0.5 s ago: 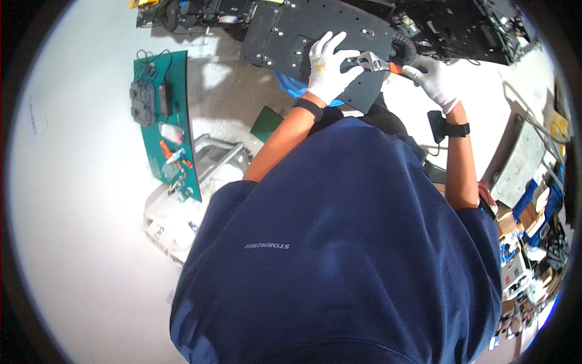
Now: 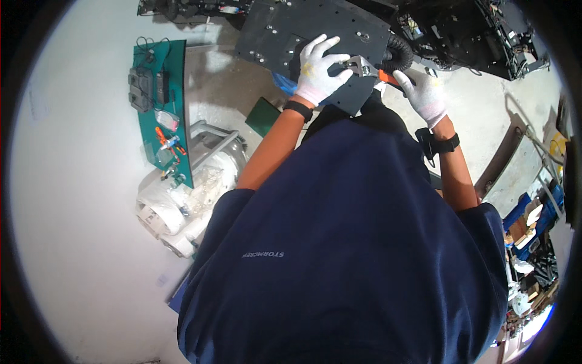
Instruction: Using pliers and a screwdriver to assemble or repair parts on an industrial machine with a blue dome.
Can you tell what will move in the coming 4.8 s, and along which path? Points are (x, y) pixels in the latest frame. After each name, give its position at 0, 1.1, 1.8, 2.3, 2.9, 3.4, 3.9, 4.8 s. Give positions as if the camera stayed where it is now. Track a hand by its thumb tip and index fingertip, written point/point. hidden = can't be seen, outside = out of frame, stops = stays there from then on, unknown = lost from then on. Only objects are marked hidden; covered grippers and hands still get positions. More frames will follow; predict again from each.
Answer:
adjustable wrench with orange handle: (381, 75) (384, 32) (385, 94) (392, 92) (389, 90) (392, 58) (372, 27) (385, 91)
left hand: (348, 71)/(347, 58) (355, 72)/(344, 44) (350, 74)/(356, 60) (350, 70)/(356, 57) (351, 70)/(356, 58) (353, 69)/(347, 47) (354, 70)/(343, 44) (348, 68)/(352, 57)
right hand: (396, 73)/(404, 79) (382, 4)/(401, 7) (399, 115)/(402, 101) (405, 121)/(410, 97) (403, 101)/(407, 105) (401, 34)/(420, 45) outside (396, 98)/(398, 102)

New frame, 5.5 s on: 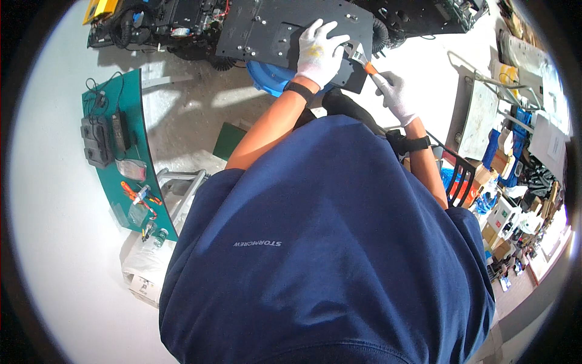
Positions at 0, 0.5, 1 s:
adjustable wrench with orange handle: (370, 68) (376, 50) (354, 15)
left hand: (340, 49)/(347, 39) (343, 50)/(342, 37) (346, 47)/(333, 29)
right hand: (374, 76)/(374, 79) (382, 51)/(398, 61) outside

